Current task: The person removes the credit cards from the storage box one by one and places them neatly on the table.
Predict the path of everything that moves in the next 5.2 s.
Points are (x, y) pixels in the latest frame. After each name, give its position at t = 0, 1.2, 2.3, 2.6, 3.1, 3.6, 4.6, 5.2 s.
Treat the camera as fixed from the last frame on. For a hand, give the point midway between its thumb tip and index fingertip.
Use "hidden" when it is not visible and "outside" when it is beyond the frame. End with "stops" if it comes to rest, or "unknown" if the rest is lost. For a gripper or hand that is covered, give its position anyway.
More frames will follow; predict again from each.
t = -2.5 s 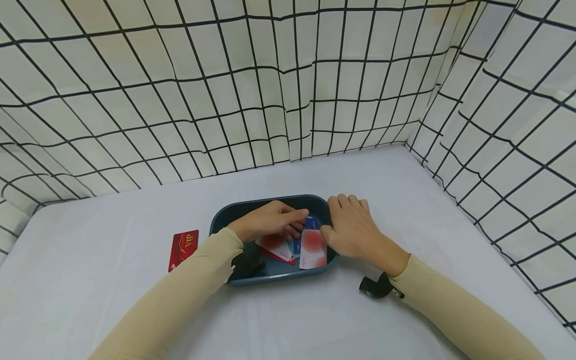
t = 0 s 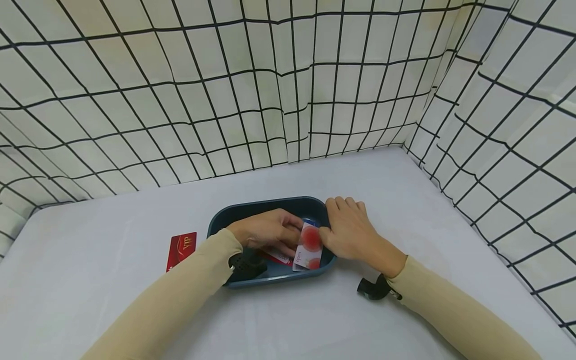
white card with red circles: (309, 246) (299, 232) (281, 229) (272, 230) (262, 229) (247, 229) (219, 242) (202, 250)
left hand: (297, 236) (284, 224) (267, 221) (258, 223) (247, 221) (229, 220) (202, 232) (186, 242)

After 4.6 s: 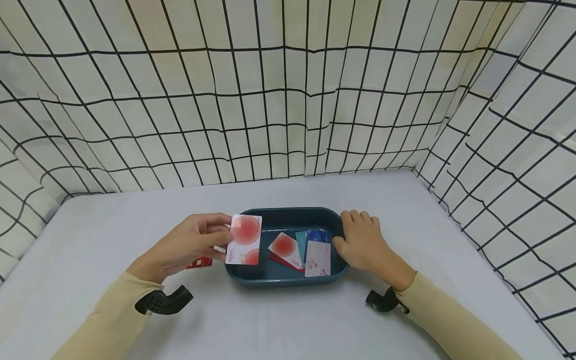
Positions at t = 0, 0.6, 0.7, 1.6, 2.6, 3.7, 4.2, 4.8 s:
white card with red circles: (244, 240) (227, 246) (225, 245) (212, 242) (188, 236) (176, 248) stops
left hand: (229, 230) (213, 238) (211, 237) (197, 233) (168, 230) (160, 238) stops

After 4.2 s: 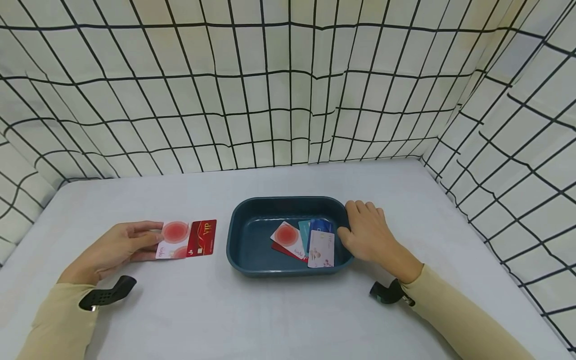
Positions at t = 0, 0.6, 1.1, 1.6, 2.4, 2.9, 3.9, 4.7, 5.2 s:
left hand: (158, 230) (158, 229) (152, 229) (150, 227) (168, 209) (209, 203) (275, 217) (296, 225) (306, 227)

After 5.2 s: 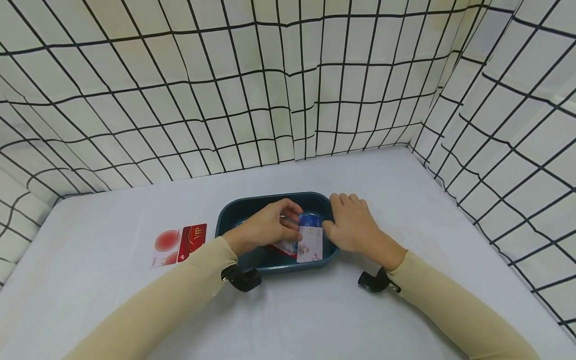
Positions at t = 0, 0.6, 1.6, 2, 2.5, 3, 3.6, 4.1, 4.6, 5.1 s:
pale pink floral card: (310, 244) (311, 245) (310, 244) (310, 244) (313, 242) (314, 240) (317, 240) (319, 240) (320, 231) (317, 225)
left hand: (291, 224) (300, 232) (298, 235) (300, 233) (301, 228) (303, 230) (306, 234) (307, 234) (304, 225) (299, 219)

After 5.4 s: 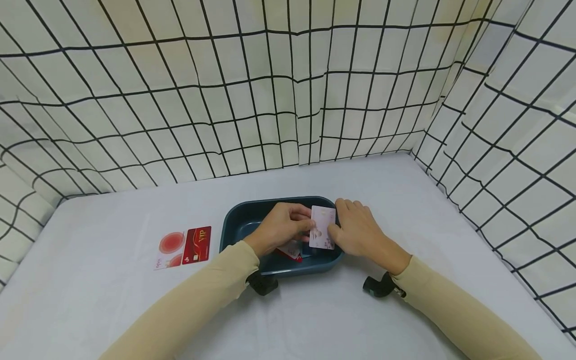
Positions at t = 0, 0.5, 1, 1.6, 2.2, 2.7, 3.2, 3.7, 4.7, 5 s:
pale pink floral card: (322, 227) (321, 222) (316, 216) (299, 216) (280, 219) (246, 220) (216, 226) (194, 233) (168, 238) (160, 239)
left hand: (304, 220) (305, 213) (298, 205) (281, 205) (261, 208) (227, 209) (197, 216) (177, 226) (152, 231) (145, 232)

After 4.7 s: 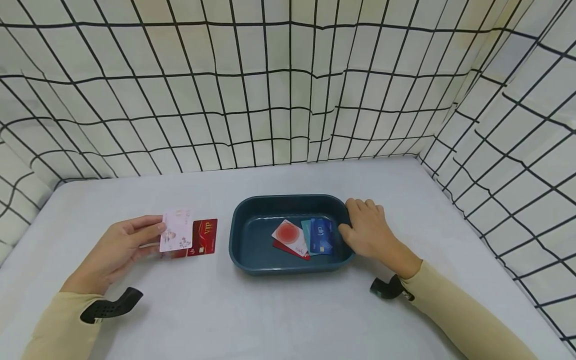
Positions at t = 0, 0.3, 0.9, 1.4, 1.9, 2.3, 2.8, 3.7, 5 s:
pale pink floral card: (176, 230) (167, 231) (156, 236) (150, 241) (144, 243) (145, 242) (146, 243) (153, 245) (153, 245)
left hand: (159, 222) (151, 223) (138, 226) (130, 230) (124, 232) (127, 231) (128, 230) (124, 222) (216, 190)

